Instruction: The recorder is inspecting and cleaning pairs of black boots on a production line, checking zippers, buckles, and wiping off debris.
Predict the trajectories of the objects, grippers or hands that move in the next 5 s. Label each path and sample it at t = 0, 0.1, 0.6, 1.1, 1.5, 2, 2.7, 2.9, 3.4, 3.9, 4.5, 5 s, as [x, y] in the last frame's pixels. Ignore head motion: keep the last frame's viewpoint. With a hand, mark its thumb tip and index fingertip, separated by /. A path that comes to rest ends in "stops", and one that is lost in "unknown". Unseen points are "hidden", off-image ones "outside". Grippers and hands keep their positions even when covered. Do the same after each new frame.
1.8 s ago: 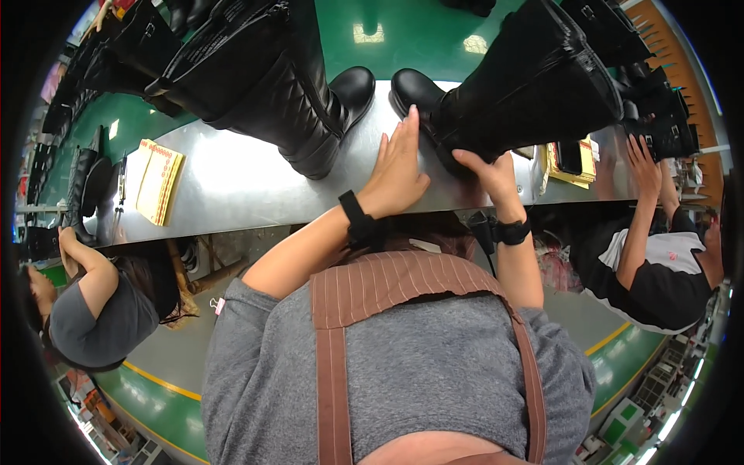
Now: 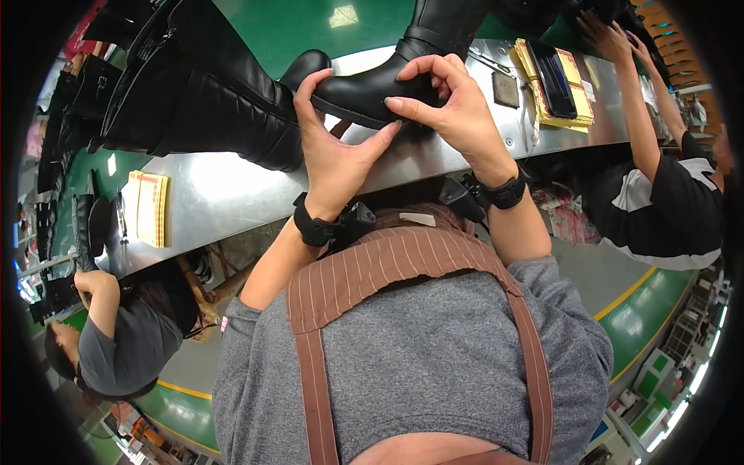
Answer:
tall black leather boot: [209, 102] [209, 102] [209, 102] [209, 102] [209, 102] [209, 102] [209, 102] [209, 102] [219, 94] [169, 24] outside [154, 3]
tall black leather boot: [421, 52] [421, 52] [435, 52] [446, 41] [451, 39] [433, 52] [424, 51] [477, 76] [325, 16] [212, 72] outside outside
small red round sticker: hidden hidden hidden hidden [571, 105] [586, 100] [384, 108] [394, 130] hidden hidden hidden hidden
left hand: [396, 126]/[331, 73] [397, 127]/[333, 73] [394, 129]/[330, 73] [386, 127]/[321, 74] [388, 125]/[322, 71] [394, 126]/[325, 70] [391, 141]/[328, 86] [389, 168]/[333, 90] [323, 152]/[198, 142] [217, 74]/[202, 76] outside outside
right hand: [390, 109]/[404, 79] [390, 108]/[406, 80] [400, 113]/[410, 84] [579, 109]/[580, 105] [571, 108]/[572, 104] [578, 97]/[582, 101] [441, 64]/[475, 40] [531, 47]/[514, 30] [330, 87]/[330, 43] [404, 122]/[406, 113] [431, 147]/[441, 151] [427, 139]/[439, 146]

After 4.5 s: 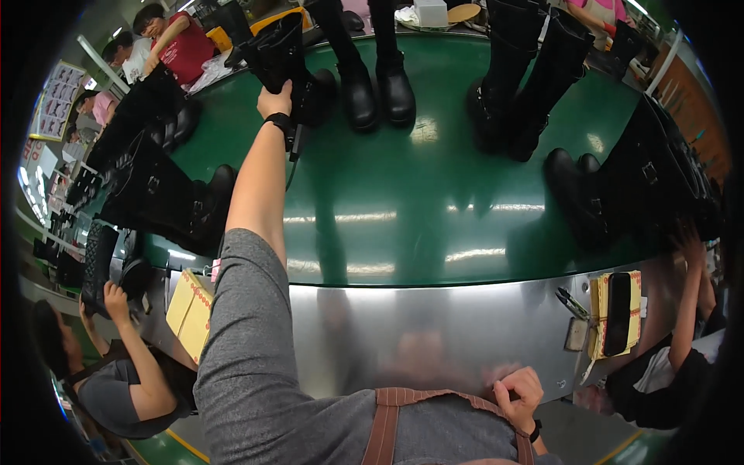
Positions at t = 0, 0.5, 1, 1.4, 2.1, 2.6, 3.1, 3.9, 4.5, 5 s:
tall black leather boot: [277, 60] [238, 97] stops
tall black leather boot: [296, 76] [273, 87] stops
quilted black buckle boot: [502, 70] [502, 70] [502, 70] [502, 70] [502, 70] [487, 71] [515, 151] [444, 378] [447, 389] [333, 327]
quilted black buckle boot: [546, 84] [546, 84] [546, 84] [546, 84] [546, 84] [527, 87] [567, 170] [515, 405] [516, 430] [562, 442]
left hand: [292, 81]/[276, 84] [306, 114]/[295, 102] unknown
right hand: [498, 383]/[505, 389] [497, 377]/[505, 385] [496, 371]/[504, 379] [504, 357]/[510, 364] [494, 376]/[500, 367] [500, 29]/outside [626, 84]/[654, 86] outside/[637, 356] outside/[637, 403] unknown

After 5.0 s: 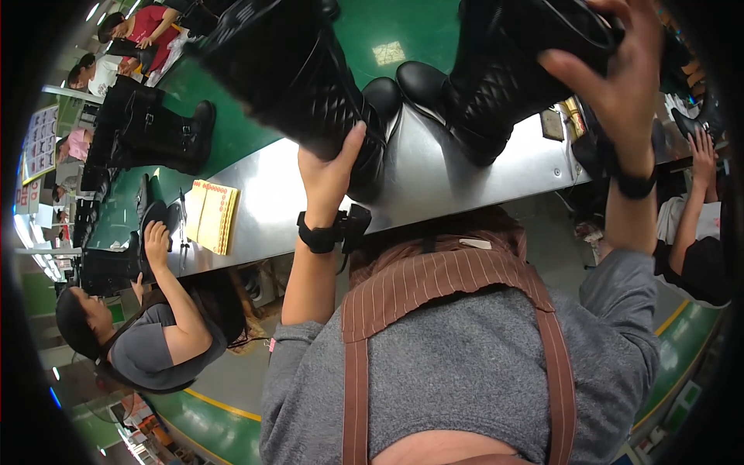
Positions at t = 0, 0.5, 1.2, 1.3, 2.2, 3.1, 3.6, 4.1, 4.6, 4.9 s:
quilted black buckle boot: [308, 93] [291, 127] [276, 122] [270, 119] [286, 116] [285, 144] [289, 141] [302, 132] [275, 150] [243, 161]
quilted black buckle boot: [511, 76] [544, 76] [558, 89] [552, 85] [567, 76] [565, 86] [542, 92] [503, 88] [536, 82] [336, 190]
left hand: [359, 129]/[348, 115] [324, 149]/[320, 139] [144, 140]/[125, 124] [180, 81]/[174, 55] [184, 95]/[172, 54] [255, 206]/[256, 170] [371, 168]/[362, 143] [363, 146]/[385, 123] [385, 139]/[380, 121] [391, 152]/[377, 127]
right hand: [551, 49]/outside [508, 118]/[513, 109] [516, 134]/[523, 125] [515, 135]/[524, 125] unknown

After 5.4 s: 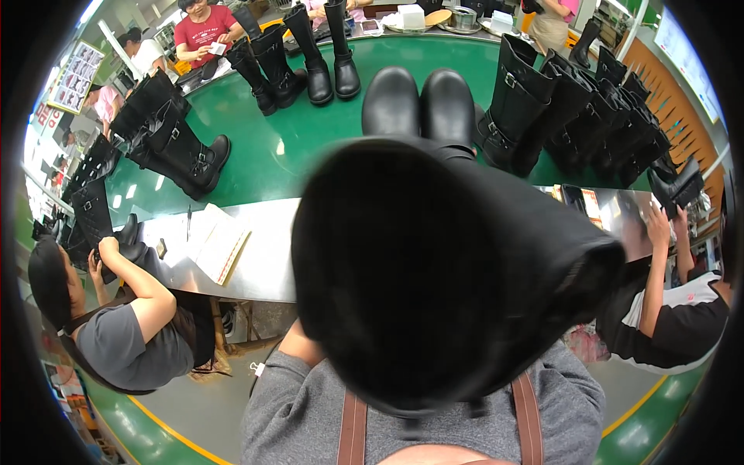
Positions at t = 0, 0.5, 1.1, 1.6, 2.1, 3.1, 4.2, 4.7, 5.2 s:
quilted black buckle boot: [389, 238] [442, 155] [360, 112] [357, 105] [357, 102] [350, 102] [394, 169] [411, 180] [413, 191]
quilted black buckle boot: [523, 227] [553, 112] [424, 106] [422, 100] [424, 96] [436, 88] [453, 255] stops
left hand: [391, 210]/[374, 179] [355, 170]/[388, 161] [335, 171]/[354, 162] [336, 175]/[353, 163] [338, 178]/[353, 167] [340, 179]/[338, 168] [321, 258]/[293, 232] [325, 263]/[297, 234] [326, 264]/[301, 237]
right hand: [460, 155]/[430, 156] [454, 160]/[422, 160] [455, 161]/[434, 160] [453, 162]/[433, 163] [455, 163]/[434, 165] [459, 165]/[445, 160] [506, 109]/[533, 51] [524, 115]/[504, 29] [502, 141]/[473, 63]

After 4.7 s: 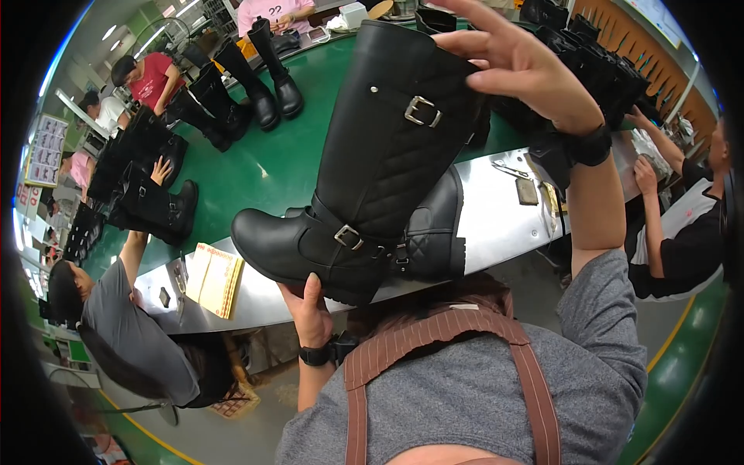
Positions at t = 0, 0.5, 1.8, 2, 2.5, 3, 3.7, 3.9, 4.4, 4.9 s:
quilted black buckle boot: [372, 174] [378, 184] [393, 185] [392, 185] [393, 187] [252, 188] [231, 212] [294, 183] [306, 178] [295, 152]
quilted black buckle boot: [428, 232] [428, 232] [428, 232] [428, 232] [428, 232] [390, 240] [394, 152] [386, 147] [385, 150] [375, 121]
left hand: [314, 275]/[282, 254] [315, 277]/[287, 255] [324, 271]/[301, 251] [325, 271]/[303, 252] [326, 270]/[304, 252] [258, 263]/[274, 237] [253, 281]/[264, 255] [289, 261]/[308, 238] [301, 254]/[320, 232] [308, 256]/[333, 231]
right hand: [462, 78]/outside [450, 111]/[400, 42] [462, 118]/[417, 57] [463, 118]/[417, 60] [464, 122]/[424, 69] [452, 208]/[463, 191] [454, 197]/[432, 200] [437, 192]/[412, 192] [435, 190]/[413, 193] [435, 195]/[407, 197]

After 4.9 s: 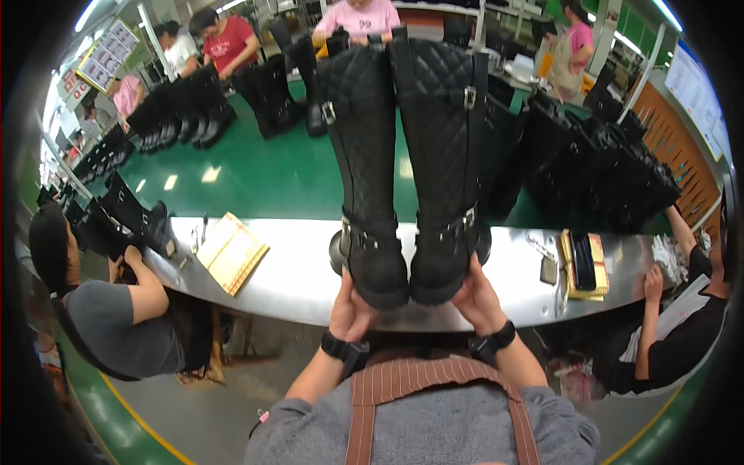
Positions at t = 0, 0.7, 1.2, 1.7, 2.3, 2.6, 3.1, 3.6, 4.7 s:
quilted black buckle boot: [363, 169] [374, 184] [503, 224] [469, 147] [438, 144] [439, 142] [405, 88] stops
quilted black buckle boot: [444, 169] [451, 179] [557, 258] [446, 235] [417, 231] [395, 162] [383, 92] [380, 86] [380, 86]
left hand: [343, 269]/[371, 253] [351, 270]/[387, 258] [398, 269]/[420, 270] [423, 261]/[415, 215] [387, 243]/[386, 198] [297, 198]/[310, 192] [313, 206]/[322, 203] [318, 207]/[325, 205] [514, 184]/[471, 152]
right hand: [474, 253]/[448, 246] [459, 270]/[449, 253] [480, 289]/[464, 253] [442, 289]/[455, 233] [464, 229]/[477, 202] [412, 70]/[431, 65] [391, 62]/[406, 48] [378, 80]/[383, 68] [492, 238]/[483, 239]

